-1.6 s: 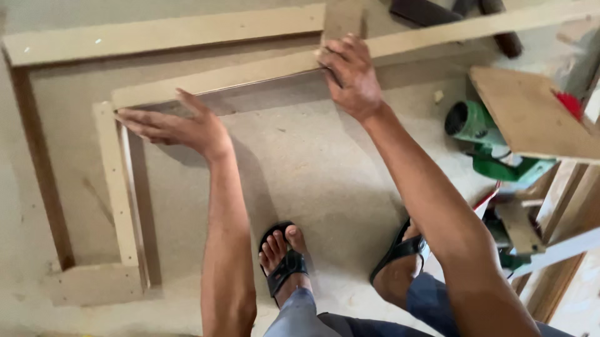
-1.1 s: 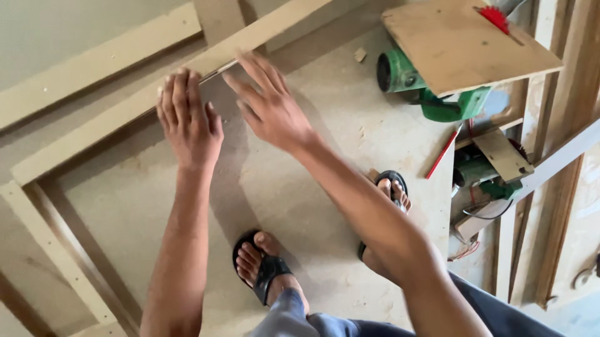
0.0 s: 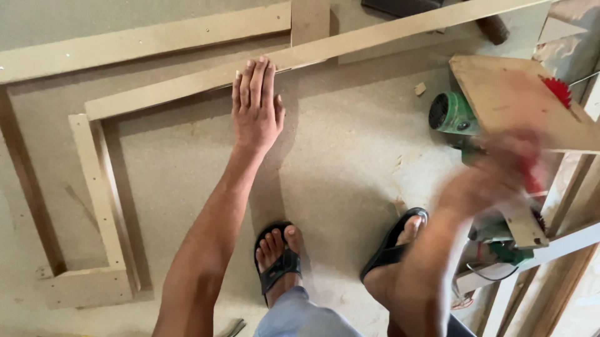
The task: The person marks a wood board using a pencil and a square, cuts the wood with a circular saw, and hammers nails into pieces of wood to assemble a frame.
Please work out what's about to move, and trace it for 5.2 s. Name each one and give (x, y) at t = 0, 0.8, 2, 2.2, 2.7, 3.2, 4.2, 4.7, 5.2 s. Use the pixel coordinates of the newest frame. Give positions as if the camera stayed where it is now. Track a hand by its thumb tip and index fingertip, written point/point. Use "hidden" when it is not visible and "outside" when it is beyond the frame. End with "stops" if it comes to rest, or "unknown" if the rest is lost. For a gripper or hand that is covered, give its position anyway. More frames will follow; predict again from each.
red pencil: (531, 173) (339, 57) (304, 113) (303, 113) (304, 113) (304, 113) (304, 113) (303, 113) (316, 128)
long wood strip: (323, 49) (320, 48) (308, 53) (308, 53) (305, 54) (306, 53) (305, 53) (302, 54) (307, 53)
right hand: (518, 153)/(514, 136) (312, 61)/(309, 61) (297, 91)/(301, 83) (297, 91)/(302, 83) (296, 89)/(300, 83) (297, 90)/(301, 84) (297, 89)/(300, 83) (299, 88)/(299, 84) (306, 107)/(306, 99)

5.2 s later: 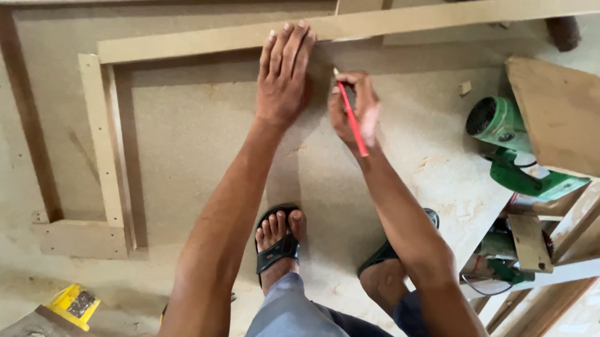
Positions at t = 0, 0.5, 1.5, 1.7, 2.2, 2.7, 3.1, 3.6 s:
red pencil: (351, 114) (411, 19) (396, 24) (396, 25) (393, 28) (395, 29) (407, 20) (427, 82)
long wood strip: (352, 26) (350, 28) (341, 57) (340, 55) (340, 54) (339, 50) (348, 36) (368, 26)
left hand: (297, 67)/(308, 32) (304, 69)/(310, 34) (311, 77)/(314, 51) (312, 77)/(315, 51) (311, 78)/(315, 48) (307, 74)/(314, 45) (305, 70)/(313, 37) (309, 45)/(310, 33)
right hand: (339, 88)/(341, 79) (371, 7)/(365, 3) (359, 18)/(353, 2) (359, 18)/(352, 1) (358, 18)/(351, 3) (358, 19)/(351, 8) (368, 12)/(363, 2) (398, 65)/(394, 53)

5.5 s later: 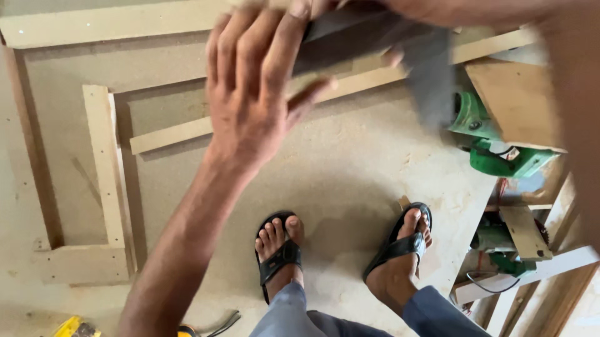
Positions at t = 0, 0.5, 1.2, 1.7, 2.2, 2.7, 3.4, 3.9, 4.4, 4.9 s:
red pencil: hidden (324, 162) (333, 132) (339, 134) (361, 122) (353, 111) (338, 148) (335, 147) (333, 146) (362, 114)
black metal try square: (412, 37) (309, 100) (303, 97) (304, 100) (304, 99) (304, 99) (299, 103) stops
long wood strip: (361, 81) (361, 81) (355, 73) (356, 77) (352, 79) (352, 79) (351, 82) (347, 83) stops
left hand: (318, 78)/(280, 32) (278, 103)/(268, 71) (282, 101)/(268, 71) (281, 99)/(267, 72) (275, 100)/(266, 76) (276, 100)/(264, 77) (278, 100)/(248, 86) stops

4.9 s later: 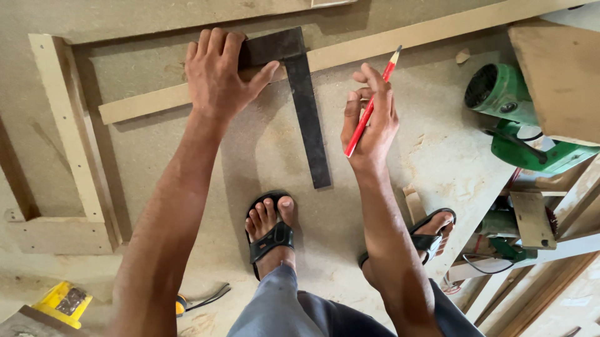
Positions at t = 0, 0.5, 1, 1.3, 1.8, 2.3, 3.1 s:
red pencil: (371, 103) (363, 119) (405, 116) (440, 98) stops
black metal try square: (298, 70) (297, 70) (300, 77) (290, 76) (443, 1) outside outside
long wood strip: (354, 50) (354, 49) (377, 44) (384, 42) (408, 6) outside outside
left hand: (274, 65)/(240, 41) (276, 66)/(239, 40) (275, 93)/(249, 36) (261, 93)/(224, 30) (251, 47)/(208, 12) outside outside
right hand: (353, 96)/(367, 69) (352, 111)/(358, 90) (391, 134)/(395, 98) (294, 146)/(317, 125) (366, 121)/(381, 119) (402, 41)/(419, 31) (359, 75)/(374, 66)

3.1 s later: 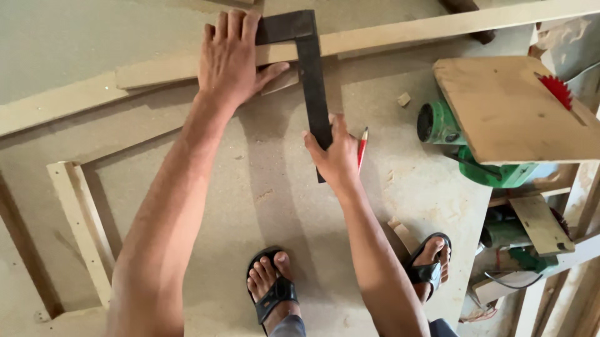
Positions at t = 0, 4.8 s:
green circular saw with wooden base plate: (502, 120) (405, 68)
right hand: (316, 135)/(328, 124) (447, 45)/(452, 41)

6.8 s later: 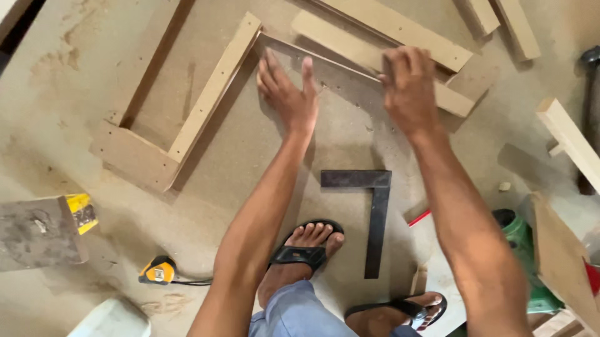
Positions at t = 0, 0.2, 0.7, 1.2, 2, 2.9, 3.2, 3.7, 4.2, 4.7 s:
short wood strip: (380, 63) (352, 56) (342, 55) (343, 55) (349, 56) (346, 55) (346, 55) (345, 54) (355, 57) (359, 55)
left hand: (311, 65)/(270, 52) (313, 43)/(266, 36) (311, 33)/(258, 36) (314, 32)/(260, 34) (319, 31)/(265, 33) (305, 31)/(257, 31) (307, 30)/(257, 32) (310, 28)/(262, 35) (327, 31)/(275, 33) (332, 33)/(277, 33)
right hand: (383, 72)/(386, 54) (363, 65)/(359, 46) (358, 77)/(368, 48) (419, 100)/(433, 82) (425, 101)/(432, 88) (421, 98)/(442, 81) (422, 98)/(441, 81) (422, 101)/(436, 82) (429, 105)/(438, 88) (436, 108)/(442, 92)

